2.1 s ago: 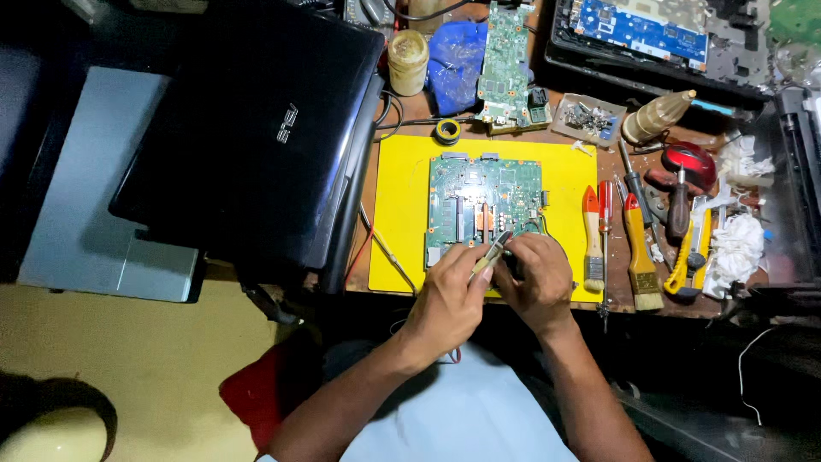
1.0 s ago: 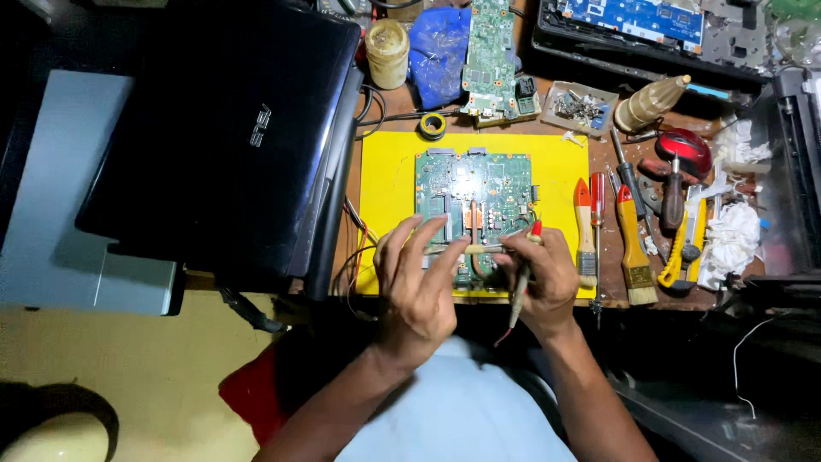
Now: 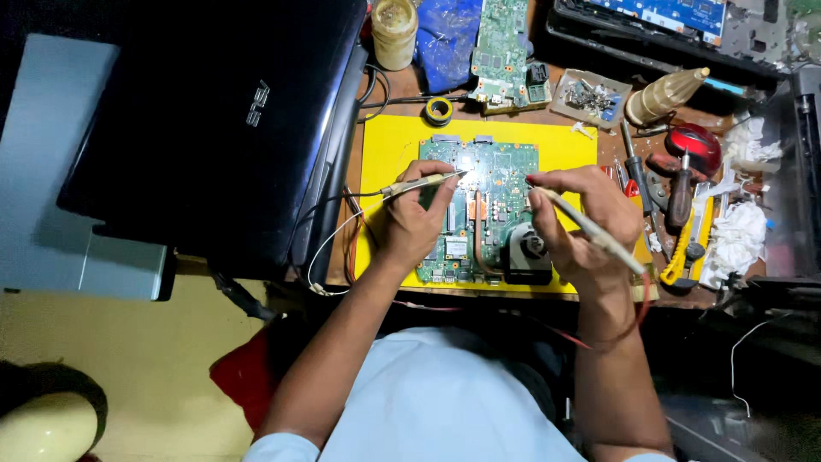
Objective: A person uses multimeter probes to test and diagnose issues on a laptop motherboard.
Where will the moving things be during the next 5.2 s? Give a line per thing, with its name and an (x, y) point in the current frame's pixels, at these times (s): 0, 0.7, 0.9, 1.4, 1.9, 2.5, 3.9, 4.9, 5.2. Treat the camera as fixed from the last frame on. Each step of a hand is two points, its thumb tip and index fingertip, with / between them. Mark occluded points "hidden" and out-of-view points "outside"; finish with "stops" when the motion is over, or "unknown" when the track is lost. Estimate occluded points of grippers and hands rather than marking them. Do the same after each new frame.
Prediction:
black-lead multimeter probe: (418, 184) (432, 183) (432, 182) (432, 180) (432, 180) (433, 180) (407, 171) (403, 169) (408, 162)
red-lead multimeter probe: (585, 225) (533, 187) (532, 187) (526, 187) (524, 187) (525, 186) (576, 189) (554, 199) (501, 174)
left hand: (455, 180)/(451, 174) (460, 182)/(461, 180) (461, 182)/(461, 179) (458, 180)/(459, 179) (458, 180)/(459, 179) (460, 182)/(460, 180) (431, 167)/(429, 164) (430, 162)/(430, 154) (429, 154)/(430, 145)
right hand: (532, 193)/(533, 181) (489, 184)/(492, 179) (486, 185)/(489, 179) (485, 185)/(483, 181) (484, 186)/(484, 181) (484, 184)/(482, 181) (559, 160)/(559, 139) (542, 163)/(535, 146) (472, 168)/(482, 154)

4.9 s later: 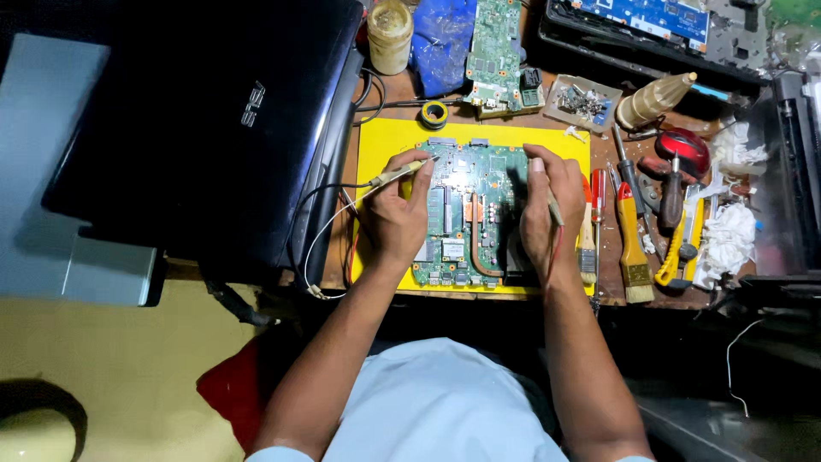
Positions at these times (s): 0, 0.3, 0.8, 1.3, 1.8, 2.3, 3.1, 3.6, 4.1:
black-lead multimeter probe: (400, 171) (405, 164) (413, 164) (410, 164) (410, 166) (411, 166) (412, 166) (409, 167) (439, 173)
red-lead multimeter probe: (550, 200) (498, 176) (490, 172) (488, 171) (488, 171) (488, 172) (487, 172) (570, 156) (587, 196)
left hand: (427, 164)/(427, 156) (425, 156)/(427, 147) (433, 160)/(433, 150) (432, 158)/(432, 148) (431, 157)/(431, 150) (433, 158)/(432, 151) (433, 159)/(433, 150) (432, 154)/(434, 148) (471, 170)/(470, 166)
right hand: (539, 165)/(531, 149) (469, 170)/(479, 156) (469, 162)/(471, 154) (467, 160)/(469, 154) (466, 158)/(468, 151) (465, 159)/(469, 153) (465, 159)/(468, 153) (547, 135)/(563, 110) (564, 165)/(564, 157)

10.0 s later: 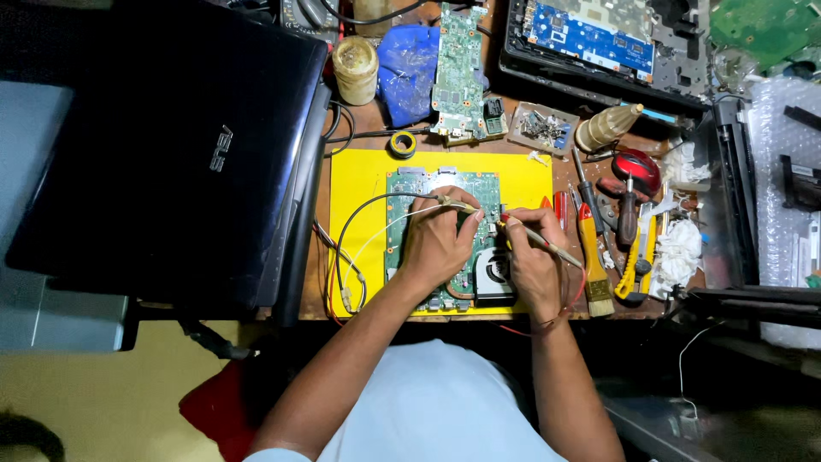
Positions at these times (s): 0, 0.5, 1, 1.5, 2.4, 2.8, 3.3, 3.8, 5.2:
black-lead multimeter probe: (458, 204) (469, 214) (474, 216) (472, 215) (384, 234) (378, 247) (377, 254) (393, 264) (433, 263)
red-lead multimeter probe: (543, 241) (546, 244) (532, 245) (528, 246) (603, 252) (527, 266) (545, 270) (539, 285) (512, 279)
left hand: (479, 212)/(477, 213) (486, 221)/(483, 215) (487, 221)/(487, 219) (487, 222)/(485, 217) (414, 222)/(416, 219) (408, 231)/(406, 227) (410, 237)/(408, 233) (431, 248)/(427, 247) (456, 254)/(457, 251)
right hand: (513, 221)/(511, 216) (515, 224)/(512, 221) (512, 227)/(510, 225) (512, 228)/(509, 226) (578, 220)/(575, 215) (518, 233)/(517, 218) (550, 246)/(537, 213) (536, 253)/(521, 232) (484, 255)/(483, 251)

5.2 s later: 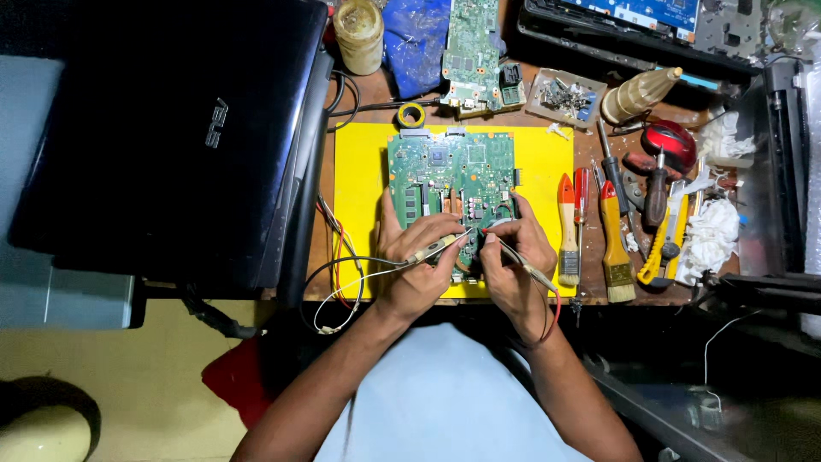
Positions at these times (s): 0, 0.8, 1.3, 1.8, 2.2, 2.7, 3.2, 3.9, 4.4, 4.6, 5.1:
black-lead multimeter probe: (439, 245) (437, 247) (437, 249) (437, 247) (438, 246) (437, 247) (405, 234) (362, 198) (376, 213) stops
red-lead multimeter probe: (523, 263) (520, 260) (522, 261) (524, 258) (524, 255) (525, 254) (539, 255) (570, 256) (547, 254) (553, 251) (529, 204)
left hand: (464, 237)/(465, 233) (463, 239)/(461, 235) (463, 241)/(461, 238) (462, 239)/(461, 235) (463, 238)/(462, 235) (464, 240)/(463, 237) (444, 230)/(442, 224) (400, 193)/(399, 186) (402, 202)/(402, 189) stops
right hand: (495, 237)/(493, 232) (494, 238)/(494, 232) (493, 236)/(492, 231) (494, 234)/(492, 233) (495, 230)/(491, 236) (494, 229)/(490, 236) (513, 227)/(510, 224) (546, 218)/(548, 210) (538, 210)/(524, 195) (549, 204)/(521, 191) (514, 168)/(494, 148)

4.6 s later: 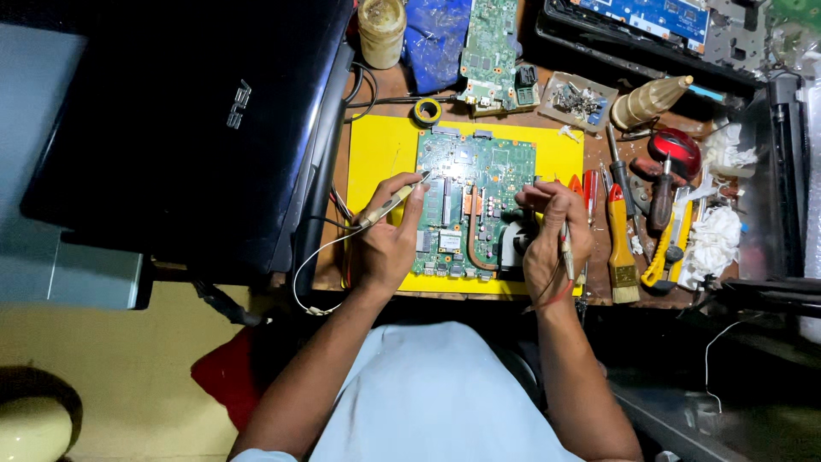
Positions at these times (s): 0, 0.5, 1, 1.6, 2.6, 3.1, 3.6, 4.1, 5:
black-lead multimeter probe: (391, 203) (392, 197) (402, 175) (397, 178) (393, 181) (381, 201) (385, 221) (384, 220) (368, 206)
red-lead multimeter probe: (566, 244) (544, 197) (541, 196) (521, 203) (542, 195) (596, 209) (602, 231) (601, 230) (611, 222)
green laptop motherboard with fan: (473, 208) (473, 208) (473, 208) (473, 208) (477, 207) (481, 199) (484, 201) (488, 200) (496, 200)
left hand: (419, 191)/(421, 176) (416, 189)/(421, 176) (431, 163)/(434, 156) (424, 164)/(422, 162) (416, 171)/(416, 163) (411, 181)/(412, 169) (418, 199)/(414, 188) (415, 200)/(412, 190) (408, 194)/(407, 177)
right hand: (565, 197)/(536, 184) (532, 160)/(511, 141) (508, 164)/(511, 150) (507, 167)/(484, 169) (544, 154)/(546, 152) (598, 164)/(575, 149) (608, 185)/(581, 175) (607, 195)/(579, 190) (627, 191)/(593, 185)

